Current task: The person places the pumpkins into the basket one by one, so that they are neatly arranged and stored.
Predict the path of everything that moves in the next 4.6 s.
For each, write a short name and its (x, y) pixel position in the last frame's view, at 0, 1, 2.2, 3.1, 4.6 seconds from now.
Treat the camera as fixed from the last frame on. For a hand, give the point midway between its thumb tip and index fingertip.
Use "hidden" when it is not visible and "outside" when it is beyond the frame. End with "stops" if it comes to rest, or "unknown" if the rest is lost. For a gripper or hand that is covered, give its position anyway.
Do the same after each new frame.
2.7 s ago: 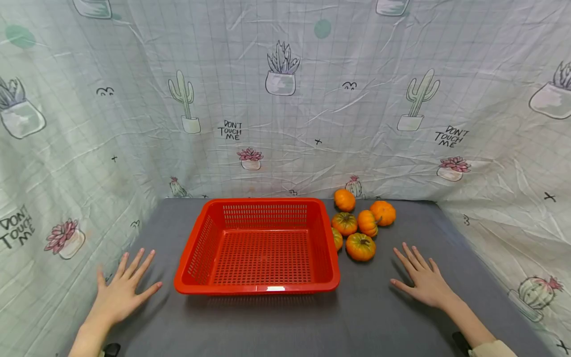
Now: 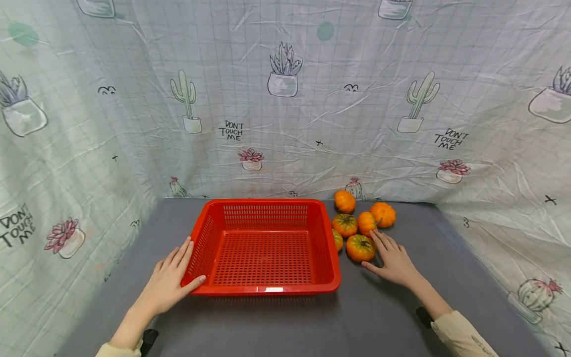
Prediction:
small orange pumpkin: (360, 248) (360, 248) (359, 248) (359, 248) (344, 230)
right hand: (365, 249) (357, 247) (356, 247) (354, 247) (340, 231)

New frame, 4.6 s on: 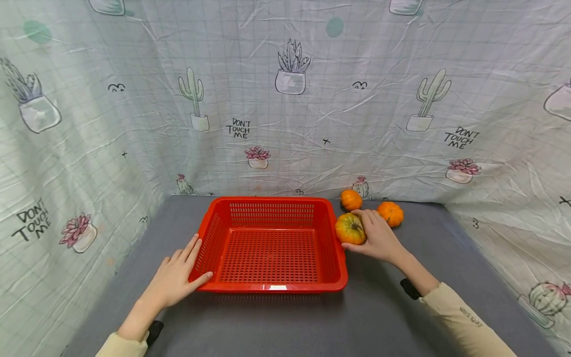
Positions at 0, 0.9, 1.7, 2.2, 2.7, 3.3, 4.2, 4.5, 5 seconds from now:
small orange pumpkin: (352, 229) (335, 220) (323, 214) (316, 212) (313, 212) (311, 214) (307, 233) stops
right hand: (347, 230) (329, 219) (316, 214) (310, 212) (307, 212) (305, 214) (304, 224) stops

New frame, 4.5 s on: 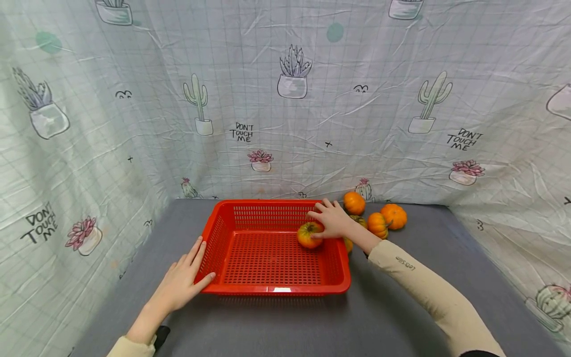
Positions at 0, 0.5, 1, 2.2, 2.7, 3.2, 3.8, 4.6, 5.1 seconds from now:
right hand: (307, 227) (310, 229) (322, 234) (359, 236) (382, 230) (399, 223) (391, 217) (385, 218) (393, 218)

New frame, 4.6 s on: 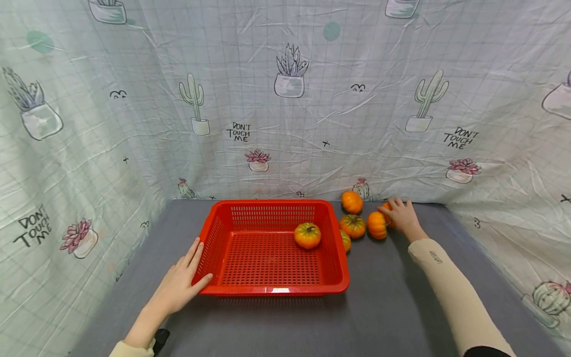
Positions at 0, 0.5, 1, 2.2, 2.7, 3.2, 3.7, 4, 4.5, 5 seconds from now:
small orange pumpkin: (391, 215) (395, 218) (404, 221) (409, 224) (411, 226) (406, 230) (394, 234) (384, 236) (372, 239) (363, 243)
right hand: (383, 217) (391, 217) (401, 222) (407, 223) (409, 227) (403, 229) (390, 235) (380, 238) (367, 238) (358, 242)

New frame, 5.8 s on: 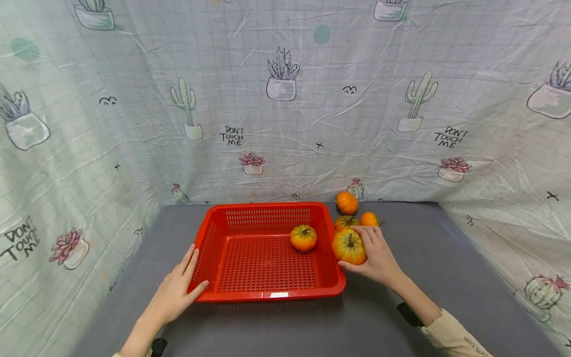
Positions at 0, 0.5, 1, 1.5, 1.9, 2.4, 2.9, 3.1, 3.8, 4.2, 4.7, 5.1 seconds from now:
small orange pumpkin: (350, 247) (333, 250) (323, 251) (317, 256) (314, 257) (313, 255) (311, 256) (311, 257) (307, 268) stops
right hand: (343, 246) (326, 249) (316, 251) (309, 255) (307, 257) (304, 254) (304, 254) (304, 255) (307, 258) (309, 258) (316, 256) (324, 253)

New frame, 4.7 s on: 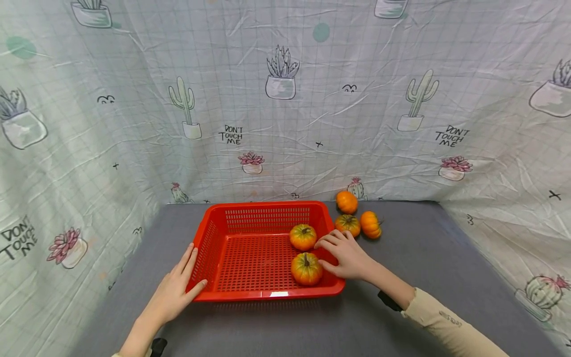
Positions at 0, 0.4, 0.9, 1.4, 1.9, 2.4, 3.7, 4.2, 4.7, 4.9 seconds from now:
right hand: (316, 256) (323, 253) (339, 246) (353, 242) (366, 235) (379, 226) (373, 224) (371, 225) (371, 230) (372, 232)

